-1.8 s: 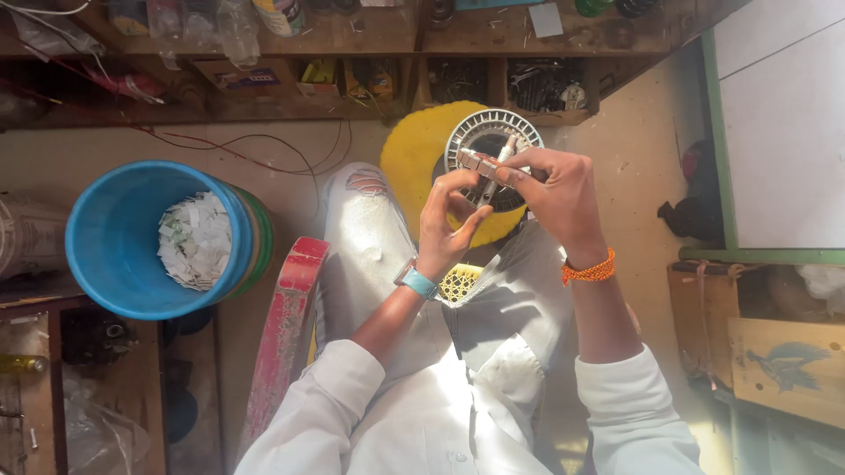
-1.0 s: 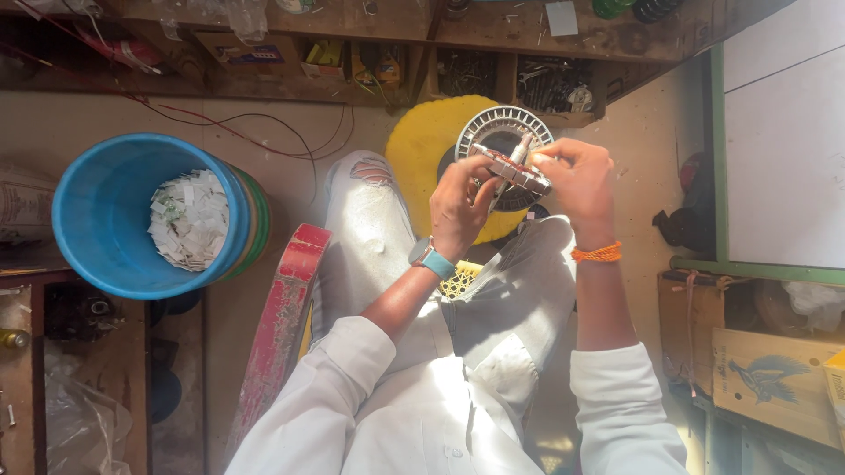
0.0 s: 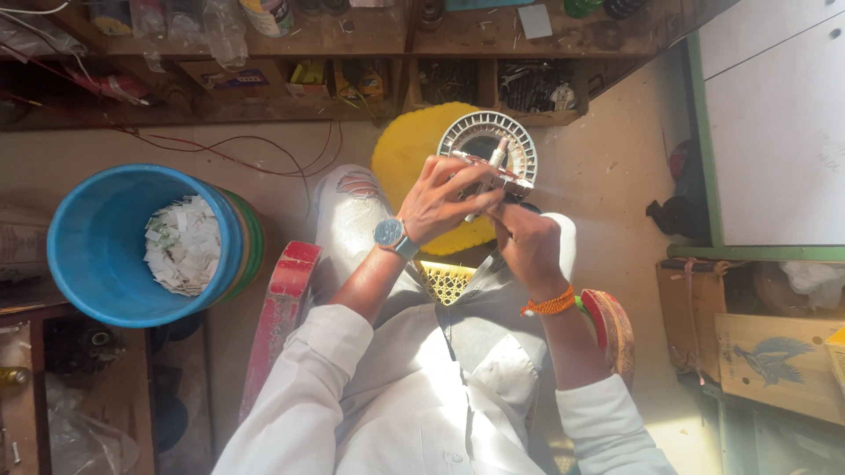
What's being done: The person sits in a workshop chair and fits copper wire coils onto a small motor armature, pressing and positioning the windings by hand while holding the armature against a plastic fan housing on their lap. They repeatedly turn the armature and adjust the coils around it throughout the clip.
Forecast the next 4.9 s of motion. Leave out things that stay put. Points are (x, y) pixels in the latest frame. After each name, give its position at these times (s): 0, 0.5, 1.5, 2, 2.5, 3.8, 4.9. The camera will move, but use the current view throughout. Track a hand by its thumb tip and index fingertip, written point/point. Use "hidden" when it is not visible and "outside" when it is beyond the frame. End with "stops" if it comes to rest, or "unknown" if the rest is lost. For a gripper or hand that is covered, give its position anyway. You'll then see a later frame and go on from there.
left hand: (471, 201)/(498, 193) (477, 194)/(475, 199) (495, 195)/(516, 160) (500, 193)/(506, 166) (475, 206)/(502, 202) (497, 193)/(513, 162) (482, 190)/(478, 199)
right hand: (492, 214)/(485, 203) (499, 169)/(503, 164) (535, 201)/(537, 198) (507, 206)/(506, 196) (491, 229)/(487, 222) (556, 184)/(555, 182) (506, 175)/(510, 170)

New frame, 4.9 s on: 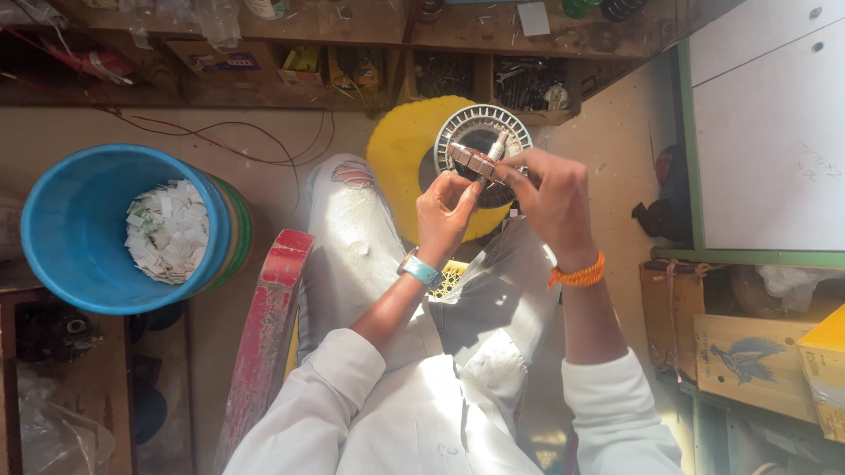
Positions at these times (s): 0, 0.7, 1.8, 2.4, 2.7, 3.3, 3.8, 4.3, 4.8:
left hand: (477, 185)/(472, 193) (491, 197)/(500, 175) (476, 210)/(479, 202) (480, 188)/(473, 190) (485, 182)/(476, 186) (496, 184)/(515, 153) (493, 186)/(497, 162) (480, 208)/(480, 201) (477, 177)/(476, 185)
right hand: (502, 170)/(507, 165) (545, 166)/(543, 167) (482, 230)/(481, 221) (501, 174)/(504, 167) (510, 148)/(510, 145) (547, 180)/(545, 178) (504, 206)/(501, 196) (489, 227)/(489, 219) (501, 153)/(503, 147)

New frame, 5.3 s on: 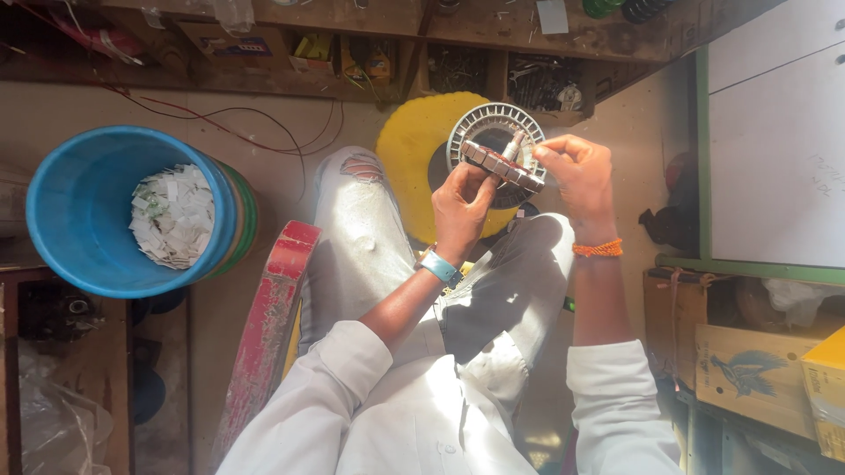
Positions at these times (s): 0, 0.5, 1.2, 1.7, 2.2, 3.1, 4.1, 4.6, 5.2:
left hand: (494, 177)/(488, 180) (501, 192)/(522, 170) (479, 204)/(506, 196) (489, 177)/(486, 183) (494, 176)/(480, 168) (508, 188)/(514, 161) (492, 191)/(474, 168) (493, 179)/(466, 148) (501, 191)/(504, 138)
right hand: (538, 152)/(534, 148) (555, 200)/(556, 194) (493, 217)/(488, 205) (518, 154)/(518, 149) (543, 159)/(540, 154) (514, 203)/(514, 194) (515, 156)/(514, 147) (522, 148)/(523, 141) (513, 146)/(511, 140)

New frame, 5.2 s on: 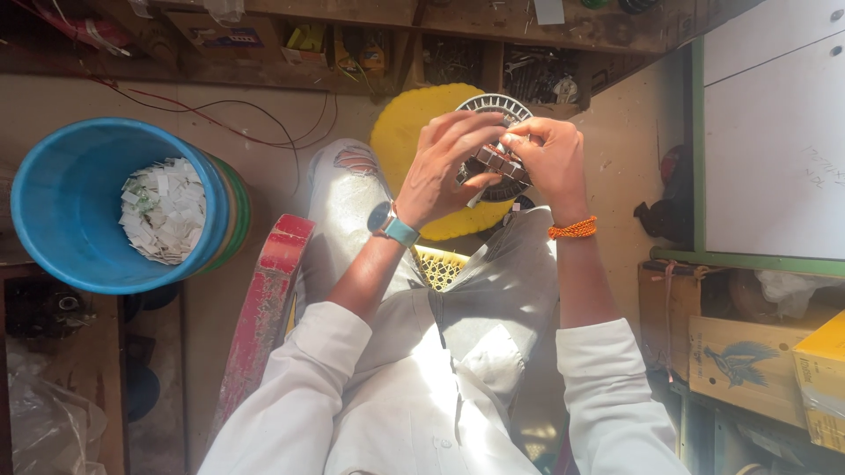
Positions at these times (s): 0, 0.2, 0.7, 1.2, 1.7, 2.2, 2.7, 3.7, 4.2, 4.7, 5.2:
left hand: (496, 184)/(500, 130) (497, 191)/(521, 128) (498, 188)/(514, 152) (498, 187)/(516, 167) (489, 221)/(498, 210) (487, 183)/(486, 184) (490, 164)/(482, 167) (503, 186)/(515, 164) (486, 205)/(504, 198) (487, 179)/(484, 178) (495, 166)/(487, 168)
right hand: (508, 139)/(507, 132) (525, 143)/(521, 138) (522, 188)/(528, 183) (505, 199)/(506, 190) (495, 231)/(498, 226) (506, 147)/(506, 141) (528, 149)/(526, 146) (502, 198)/(505, 195) (482, 227)/(482, 219) (506, 153)/(512, 149) (535, 148)/(534, 147)

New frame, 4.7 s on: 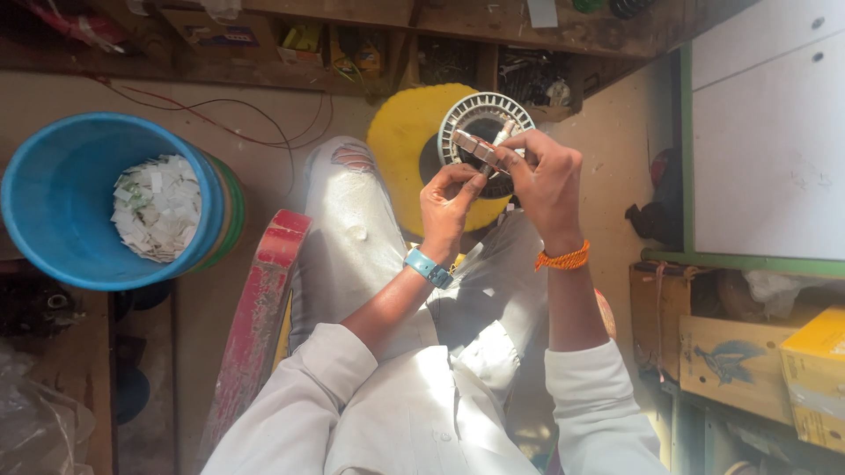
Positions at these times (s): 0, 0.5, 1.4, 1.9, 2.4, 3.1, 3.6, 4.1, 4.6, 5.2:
left hand: (483, 177)/(479, 176) (490, 164)/(482, 166) (491, 177)/(499, 140) (475, 201)/(480, 193) (474, 167)/(470, 177) (494, 177)/(511, 137) (482, 188)/(508, 169) (475, 183)/(470, 187) (476, 165)/(471, 164) (495, 179)/(509, 152)
right hand: (501, 150)/(507, 147) (529, 146)/(529, 146) (509, 211)/(510, 202) (477, 221)/(475, 214) (508, 135)/(505, 129) (550, 169)/(552, 167) (482, 207)/(484, 200) (501, 168)/(503, 160) (528, 148)/(526, 145) (507, 204)/(508, 198)

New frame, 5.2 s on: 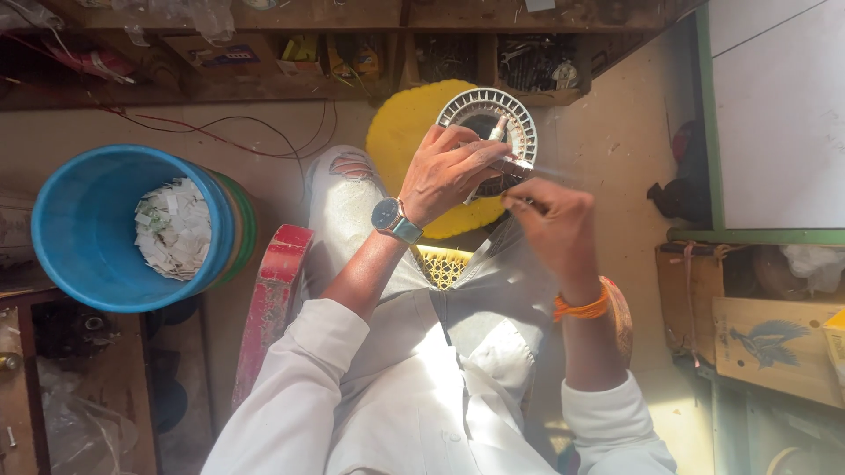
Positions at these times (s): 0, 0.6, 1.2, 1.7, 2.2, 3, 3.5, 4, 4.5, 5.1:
left hand: (497, 175)/(508, 147) (487, 183)/(486, 175) (486, 161)/(483, 170) (499, 174)/(514, 135) (500, 174)/(505, 145) (483, 174)/(475, 170) (486, 161)/(479, 166) (501, 176)/(516, 141) (479, 185)/(505, 171) (480, 162)/(477, 167)
right hand: (511, 200)/(511, 193) (493, 207)/(495, 199) (511, 140)/(510, 138) (540, 158)/(538, 154) (507, 187)/(507, 177) (502, 190)/(503, 182) (521, 135)/(520, 134) (533, 175)/(534, 172) (491, 199)/(491, 189) (495, 152)/(498, 145)

